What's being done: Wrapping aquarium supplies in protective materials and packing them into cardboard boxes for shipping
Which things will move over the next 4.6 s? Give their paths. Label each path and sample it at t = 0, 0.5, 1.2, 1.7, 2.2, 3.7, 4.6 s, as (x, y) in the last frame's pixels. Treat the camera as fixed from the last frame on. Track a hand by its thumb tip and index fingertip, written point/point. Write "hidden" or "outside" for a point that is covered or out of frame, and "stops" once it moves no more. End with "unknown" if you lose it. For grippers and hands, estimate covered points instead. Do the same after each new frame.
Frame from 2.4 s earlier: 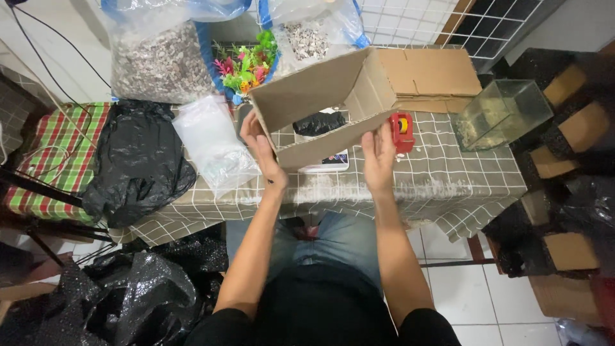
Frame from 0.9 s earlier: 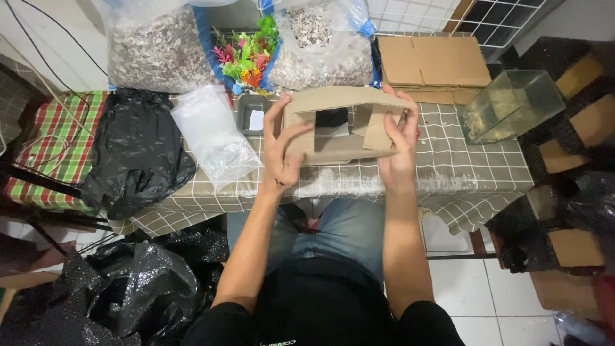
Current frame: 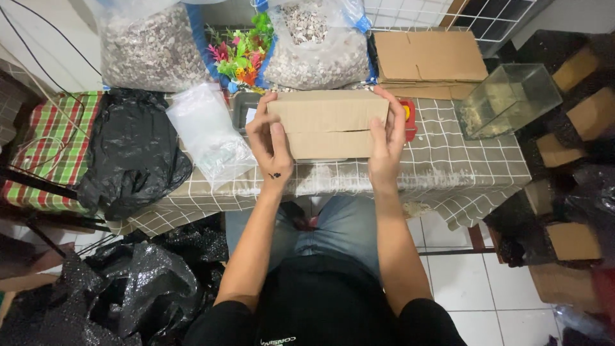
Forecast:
small brown cardboard box: (328, 125) (336, 119) (329, 86) (314, 94) (331, 123) (335, 138) (332, 130)
left hand: (274, 122)/(276, 119) (288, 116)/(273, 83) (275, 120)/(262, 91) (244, 126)/(239, 105) (272, 147)/(271, 121) (308, 141)/(284, 92) (263, 121)/(246, 92)
right hand: (375, 118)/(385, 93) (385, 114)/(394, 87) (359, 130)/(397, 90) (357, 138)/(372, 101) (388, 123)/(373, 111) (391, 120)/(390, 92) (393, 114)/(386, 98)

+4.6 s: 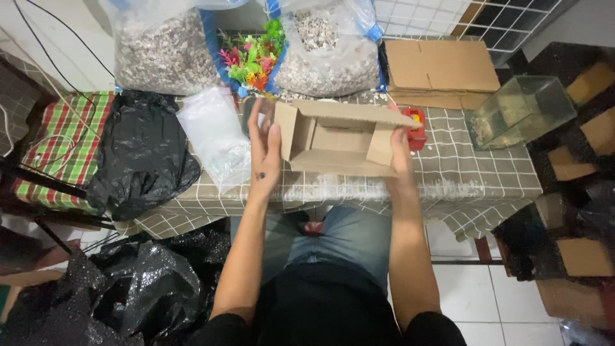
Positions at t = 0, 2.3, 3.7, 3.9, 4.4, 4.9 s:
small brown cardboard box: (341, 138) (320, 139) (339, 133) (350, 121) (344, 115) (339, 116)
left hand: (273, 128)/(257, 99) (299, 126)/(294, 116) (301, 147)/(314, 141) (324, 160)/(333, 144) (341, 170)/(331, 130) (342, 175)/(321, 122)
right hand: (403, 124)/(396, 107) (370, 201)/(357, 133) (357, 149)/(374, 134) (350, 140)/(375, 125) (346, 140)/(373, 114) (338, 142)/(368, 115)

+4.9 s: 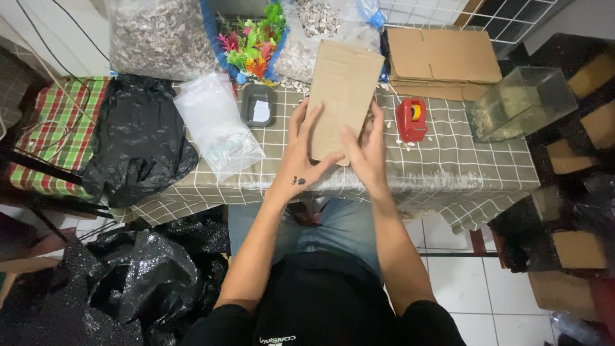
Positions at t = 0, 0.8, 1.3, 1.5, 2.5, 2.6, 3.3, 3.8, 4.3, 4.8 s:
small brown cardboard box: (342, 101) (334, 108) (338, 104) (335, 104) (336, 103) (335, 103) (335, 104) (338, 105) (338, 102) (331, 113)
left hand: (344, 161)/(324, 106) (342, 157)/(297, 98) (327, 135)/(308, 96) (324, 134)/(304, 97) (306, 140)/(307, 98) (310, 147)/(328, 116) (322, 162)/(333, 158) (325, 163)/(336, 164) (321, 142)/(291, 106) (334, 125)/(309, 93)
right hand: (340, 127)/(371, 101) (325, 140)/(370, 102) (334, 131)/(368, 99) (338, 133)/(368, 100) (356, 129)/(374, 105) (344, 134)/(369, 104) (373, 126)/(369, 112) (344, 132)/(372, 99) (350, 131)/(376, 103) (328, 147)/(368, 111)

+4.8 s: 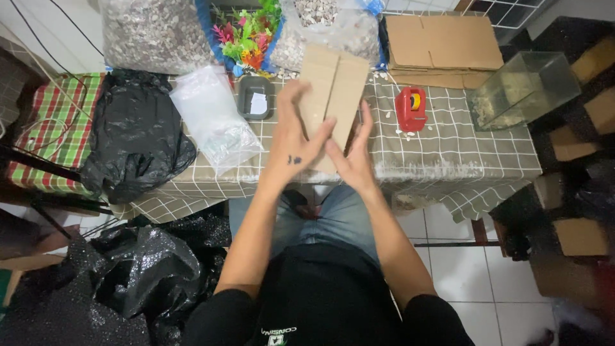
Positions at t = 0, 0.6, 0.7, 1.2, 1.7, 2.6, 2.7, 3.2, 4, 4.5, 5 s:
small brown cardboard box: (330, 108) (329, 119) (325, 119) (320, 118) (320, 118) (324, 118) (321, 117) (305, 119) (332, 109) (321, 107) (325, 93)
left hand: (332, 120)/(307, 88) (335, 129)/(306, 81) (330, 128)/(297, 83) (322, 125)/(306, 91) (308, 116)/(316, 82) (310, 126)/(320, 103) (303, 117)/(307, 101) (291, 94)/(274, 71) (261, 99)/(269, 76) (269, 118)/(261, 89) (279, 141)/(297, 126)
right hand: (328, 141)/(367, 105) (341, 98)/(336, 69) (333, 103)/(327, 70) (313, 93)/(320, 69) (317, 90)/(332, 75) (326, 86)/(331, 75) (320, 89)/(330, 75) (326, 108)/(330, 90) (390, 100)/(399, 74) (390, 125)/(380, 91) (399, 115)/(371, 96)

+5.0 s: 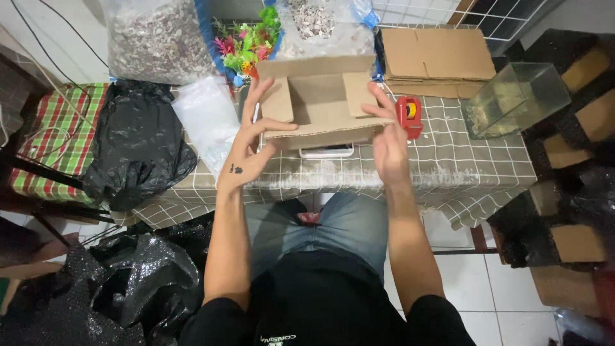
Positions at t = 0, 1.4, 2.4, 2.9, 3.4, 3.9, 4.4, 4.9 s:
small brown cardboard box: (322, 101) (310, 128) (306, 124) (226, 92) (177, 87) (329, 101) (350, 106) (340, 81)
black plastic-wrapped package: hidden hidden hidden (325, 106) (323, 111) (355, 93) (330, 110) (318, 99)
left hand: (277, 147)/(294, 133) (281, 135)/(276, 90) (255, 136)/(249, 92) (197, 126)/(149, 96) (157, 127)/(97, 103) (287, 108)/(281, 64) (301, 98)/(315, 61) (270, 92)/(269, 64)
right hand: (394, 122)/(366, 103) (312, 161)/(315, 102) (326, 145)/(332, 115) (348, 107)/(346, 95) (327, 125)/(334, 101) (357, 111)/(365, 81) (327, 118)/(333, 91) (311, 112)/(310, 96)

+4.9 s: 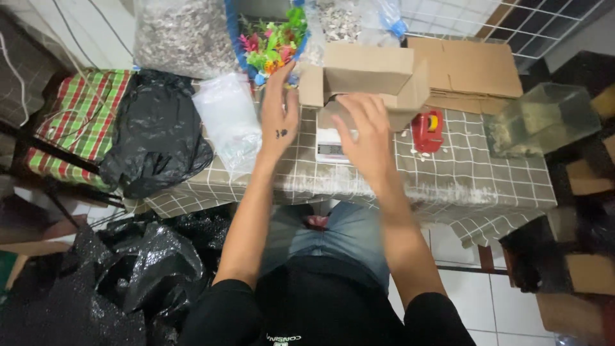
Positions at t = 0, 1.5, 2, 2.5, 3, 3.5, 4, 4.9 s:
small brown cardboard box: (365, 86) (365, 86) (369, 94) (374, 111) (367, 121) (356, 120) (359, 118) (359, 111)
small white paper label: hidden (272, 113) (389, 109) (380, 124) (374, 121) (356, 122) (340, 123) hidden
left hand: (292, 93)/(295, 64) (257, 106)/(255, 94) (320, 95)/(331, 88) (333, 120)/(335, 85) (325, 130)/(315, 99) (316, 127)/(306, 96) (319, 126)/(308, 95) (328, 141)/(329, 117)
right hand: (333, 116)/(334, 100) (282, 115)/(278, 112) (394, 107)/(392, 106) (376, 133)/(384, 121) (376, 127)/(382, 117) (363, 115)/(352, 110) (342, 119)/(333, 103) (400, 113)/(413, 93)

